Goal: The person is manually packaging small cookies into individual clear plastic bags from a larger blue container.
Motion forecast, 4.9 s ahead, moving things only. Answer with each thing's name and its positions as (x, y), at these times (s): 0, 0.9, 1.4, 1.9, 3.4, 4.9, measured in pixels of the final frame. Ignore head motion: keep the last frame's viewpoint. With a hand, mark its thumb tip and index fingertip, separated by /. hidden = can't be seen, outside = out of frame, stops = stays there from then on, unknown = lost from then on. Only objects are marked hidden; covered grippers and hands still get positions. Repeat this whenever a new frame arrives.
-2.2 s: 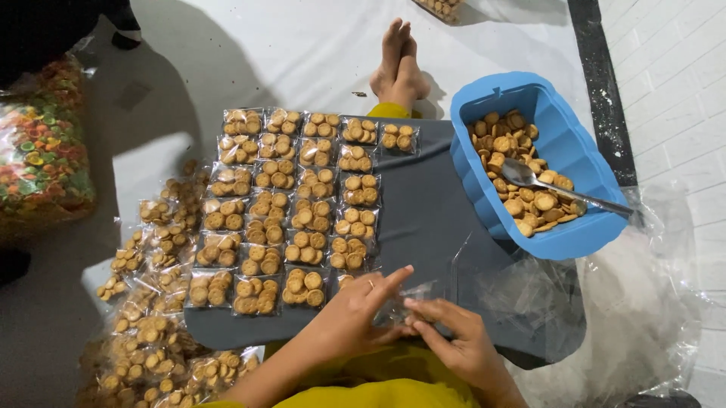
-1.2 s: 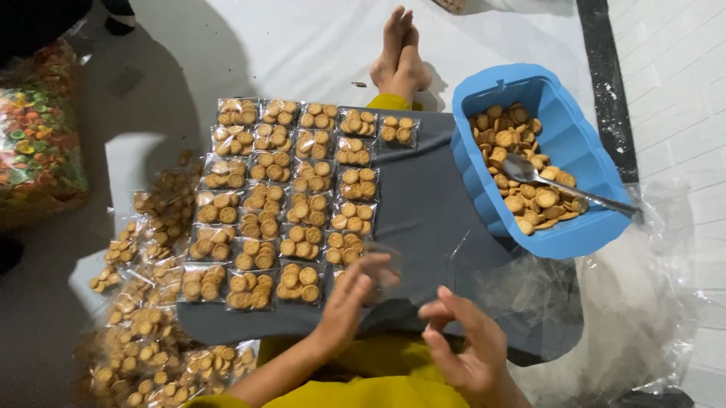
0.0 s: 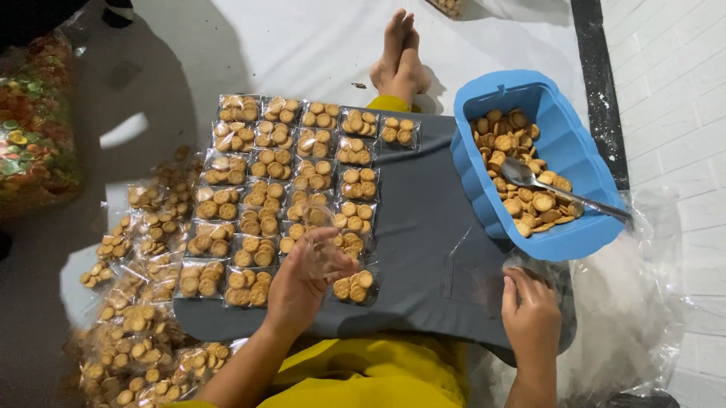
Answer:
metal spoon: (550, 188) (548, 182) (543, 173) (546, 180) (536, 175) (471, 197)
small clear plastic cookie bag: (322, 244) (353, 261) (409, 286) (401, 276) (441, 208) (428, 202)
left hand: (299, 244)/(334, 230) (325, 251)/(361, 246) (386, 279)/(417, 283) (378, 273)/(409, 273) (423, 185)/(451, 198) (410, 229)/(421, 209)
right hand: (508, 285)/(507, 271) (552, 202)/(560, 193) (565, 188)/(557, 179) (559, 202)/(562, 197) (553, 185)/(555, 176) (513, 209)/(499, 188)

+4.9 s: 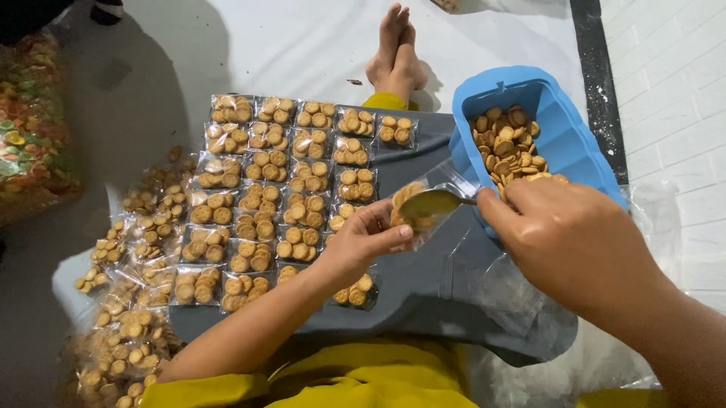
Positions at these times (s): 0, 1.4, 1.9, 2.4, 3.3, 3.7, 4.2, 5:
metal spoon: (467, 202) (572, 144) (526, 175) (546, 185) stops
small clear plastic cookie bag: (425, 205) (368, 191) (359, 192) (394, 223) (417, 254) (415, 244) (419, 240) (412, 253)
left hand: (407, 234)/(418, 212) (355, 209)/(366, 193) (353, 231)/(362, 191) (390, 247)/(394, 213) (409, 256)/(408, 250) (418, 259)/(414, 241) (411, 242)/(410, 224) (397, 243)/(405, 211)
right hand: (511, 213)/(497, 191) (598, 151)/(609, 153) (516, 187)/(526, 162) (413, 268)/(416, 209) (425, 274)/(429, 246) (426, 253)/(426, 245) (434, 244)/(432, 238) (441, 250)/(434, 254)

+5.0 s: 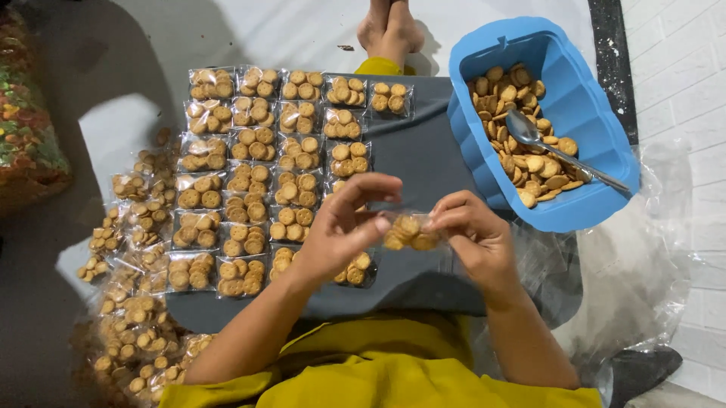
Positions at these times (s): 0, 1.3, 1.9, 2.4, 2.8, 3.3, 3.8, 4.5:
small clear plastic cookie bag: (410, 230) (395, 195) (406, 133) (392, 131) (387, 127) (384, 119) (341, 117) (382, 117)
left hand: (392, 221)/(400, 186) (387, 213)/(380, 175) (375, 258)/(388, 208) (380, 263)/(395, 225) (384, 267)/(402, 231) (374, 259)/(388, 222) (387, 259)/(375, 210) (386, 251)/(373, 205)
right hand: (440, 225)/(433, 230) (407, 225)/(403, 209) (413, 131)/(427, 117) (397, 129)/(410, 114) (390, 128)/(406, 111) (389, 113)/(394, 92) (329, 120)/(343, 89) (393, 118)/(391, 87)

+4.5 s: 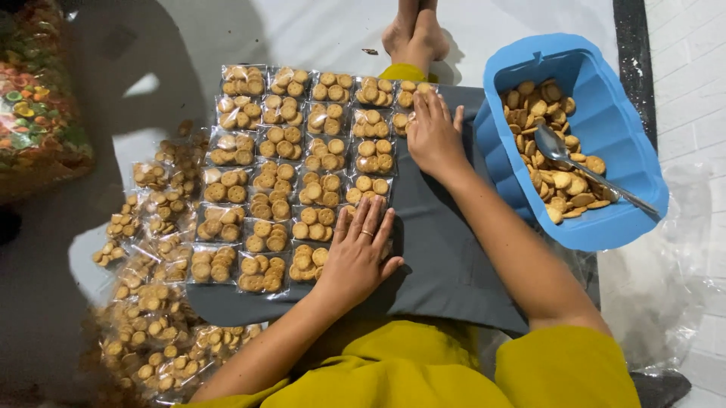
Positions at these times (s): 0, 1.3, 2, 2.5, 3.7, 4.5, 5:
small clear plastic cookie bag: hidden (524, 266) (452, 307) (420, 250) (443, 263) (442, 275) (436, 271)
left hand: (402, 257)/(392, 210) (372, 266)/(378, 246) (413, 251)/(446, 254) (413, 267)/(406, 221) (402, 261)/(412, 245) (408, 270)/(431, 232) (444, 312)/(447, 236)
right hand: (416, 125)/(416, 94) (524, 269)/(530, 255) (466, 328)/(446, 318) (443, 291)/(469, 235) (433, 288)/(431, 260) (434, 296)/(427, 269) (459, 293)/(441, 258)

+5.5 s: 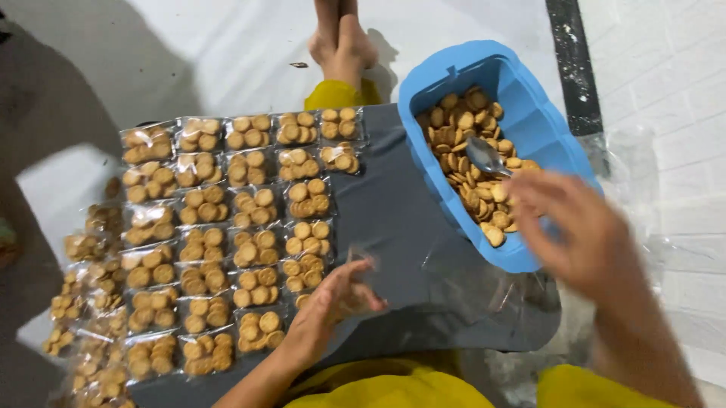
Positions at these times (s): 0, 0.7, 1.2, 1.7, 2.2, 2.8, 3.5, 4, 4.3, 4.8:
metal spoon: (506, 173) (519, 120) (497, 140) (526, 168) (449, 257) (462, 277) (440, 271) (451, 259) (430, 267) (535, 187)
small clear plastic cookie bag: (356, 278) (366, 272) (368, 272) (372, 272) (387, 293) (386, 299) (384, 269) (382, 268) (384, 269) (365, 253)
left hand: (328, 287)/(372, 263) (337, 275)/(377, 261) (339, 272)/(383, 263) (339, 268)/(390, 265) (351, 283)/(407, 279) (334, 297)/(410, 270) (362, 297)/(374, 263) (360, 296)/(371, 257) (361, 291)/(374, 255) (345, 282)/(350, 242)
right hand: (521, 212)/(514, 191) (544, 125)/(542, 124) (518, 153)/(506, 141) (552, 176)/(542, 161) (486, 269)/(464, 251) (523, 297)/(490, 273) (503, 298)/(473, 270) (515, 288)/(488, 262) (489, 285)/(461, 265) (578, 204)/(567, 178)

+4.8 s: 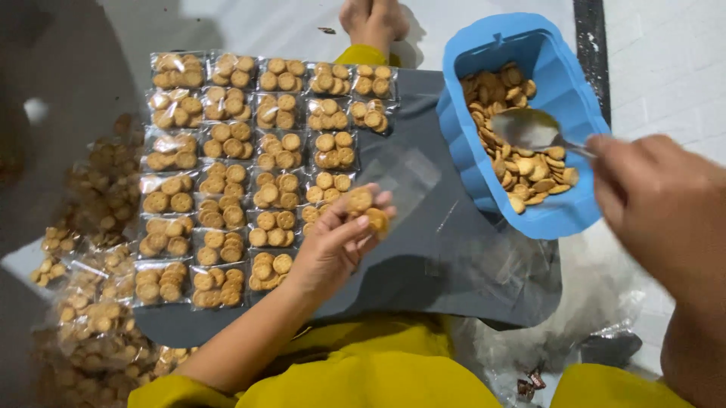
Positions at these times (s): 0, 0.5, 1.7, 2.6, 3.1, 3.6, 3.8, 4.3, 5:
metal spoon: (571, 145) (554, 174) (559, 173) (476, 204) (482, 205) (580, 140) (579, 153) (550, 145) (555, 171)
small clear plastic cookie bag: (388, 197) (379, 197) (388, 202) (408, 203) (395, 212) (381, 202) (382, 203) (379, 201) (386, 206)
left hand: (365, 223)/(373, 187) (353, 216)/(363, 183) (363, 218)/(374, 189) (382, 224)/(393, 198) (362, 215)/(386, 197) (360, 213)/(372, 194) (357, 214)/(369, 194) (356, 211)/(369, 191) (364, 216)/(374, 197)
right hand: (609, 166)/(603, 139) (571, 182)/(581, 172) (580, 182)/(577, 168) (510, 230)/(506, 199) (537, 228)/(520, 202) (615, 151)/(616, 143) (598, 161)/(613, 167) (567, 149)/(572, 156) (584, 179)/(589, 174)

